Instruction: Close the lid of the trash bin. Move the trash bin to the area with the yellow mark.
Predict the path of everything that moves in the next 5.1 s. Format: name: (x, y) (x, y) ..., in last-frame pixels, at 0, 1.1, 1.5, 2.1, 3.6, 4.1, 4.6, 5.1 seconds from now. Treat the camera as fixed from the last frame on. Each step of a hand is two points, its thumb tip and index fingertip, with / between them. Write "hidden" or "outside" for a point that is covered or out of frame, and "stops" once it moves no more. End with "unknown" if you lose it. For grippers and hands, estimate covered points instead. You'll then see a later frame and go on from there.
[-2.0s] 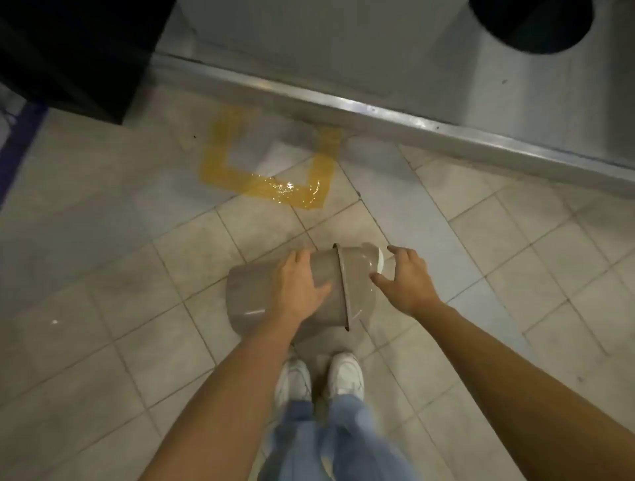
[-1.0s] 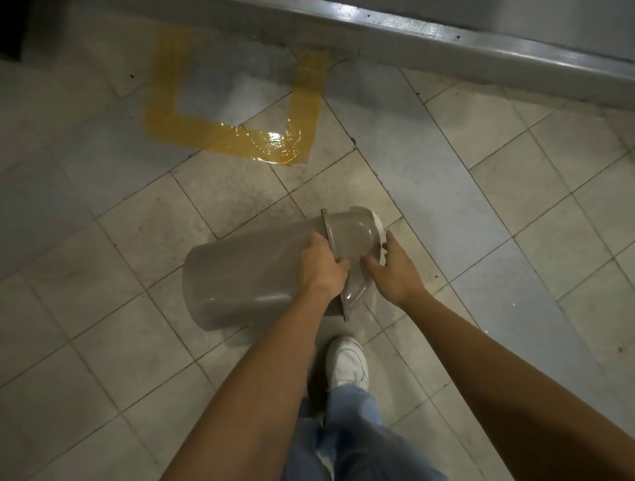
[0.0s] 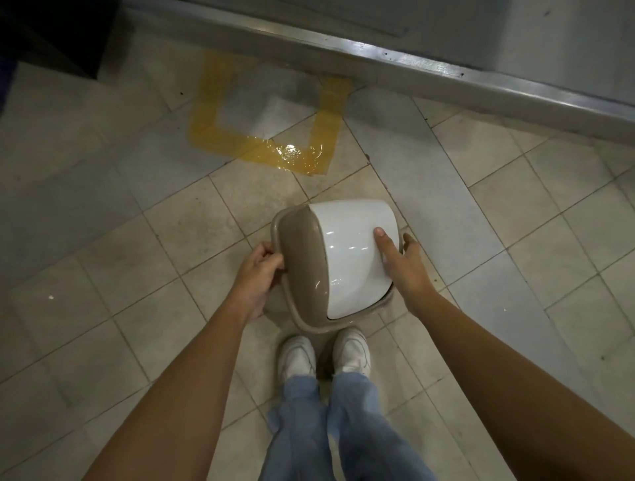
beige trash bin with white swing lid: (332, 263) (300, 274) (291, 277) (283, 265) (250, 191) (249, 190) (256, 183) (254, 165)
left hand: (285, 261)/(283, 256) (236, 278)/(240, 262) (226, 280)/(228, 271) (216, 273)/(222, 266) (187, 205)/(197, 197) (190, 206)/(204, 201) (240, 249)/(221, 217) (244, 231)/(220, 196)
right hand: (375, 231)/(401, 232) (341, 255)/(356, 256) (340, 263)/(353, 258) (348, 257)/(343, 254) (315, 183)/(306, 184) (313, 188)/(302, 181) (284, 240)/(292, 210) (278, 225)/(287, 196)

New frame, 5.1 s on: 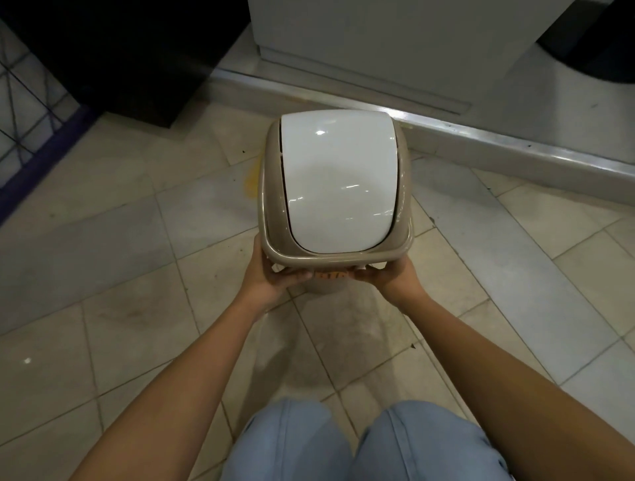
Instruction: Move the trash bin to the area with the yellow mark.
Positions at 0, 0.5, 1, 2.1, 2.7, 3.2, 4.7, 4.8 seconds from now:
beige trash bin with white swing lid: (335, 198) (330, 174) (322, 153) (330, 147) (332, 131) (334, 121) (337, 90) (336, 88)
left hand: (310, 278)/(283, 236) (309, 252)/(277, 211) (306, 231)/(270, 188) (314, 227)/(296, 191) (317, 205)/(298, 174) (317, 198)/(307, 171) (294, 131)/(287, 108) (280, 128)/(281, 109)
right hand: (353, 274)/(365, 241) (347, 252)/(361, 214) (335, 234)/(366, 186) (327, 224)/(349, 191) (327, 204)/(351, 172) (331, 189)/(358, 160) (361, 150)/(376, 126) (377, 141)/(378, 124)

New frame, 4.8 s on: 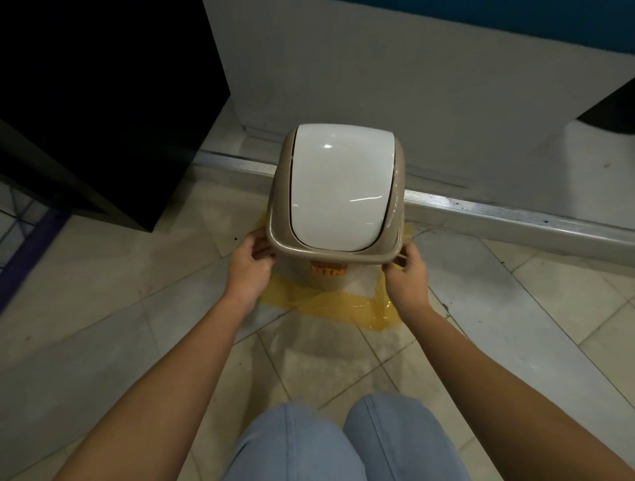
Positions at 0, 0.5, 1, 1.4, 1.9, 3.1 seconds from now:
beige trash bin with white swing lid: (335, 205) (334, 204) (337, 195) (338, 192) (338, 191) (339, 185)
left hand: (275, 255)/(274, 231) (266, 216)/(274, 213) (267, 203)/(275, 202) (267, 198)/(275, 197) (267, 195)/(272, 186) (269, 185)/(274, 175)
right hand: (385, 262)/(385, 241) (403, 228)/(397, 223) (401, 220)/(393, 219) (401, 215)/(394, 214) (401, 215)/(396, 211) (402, 204)/(401, 193)

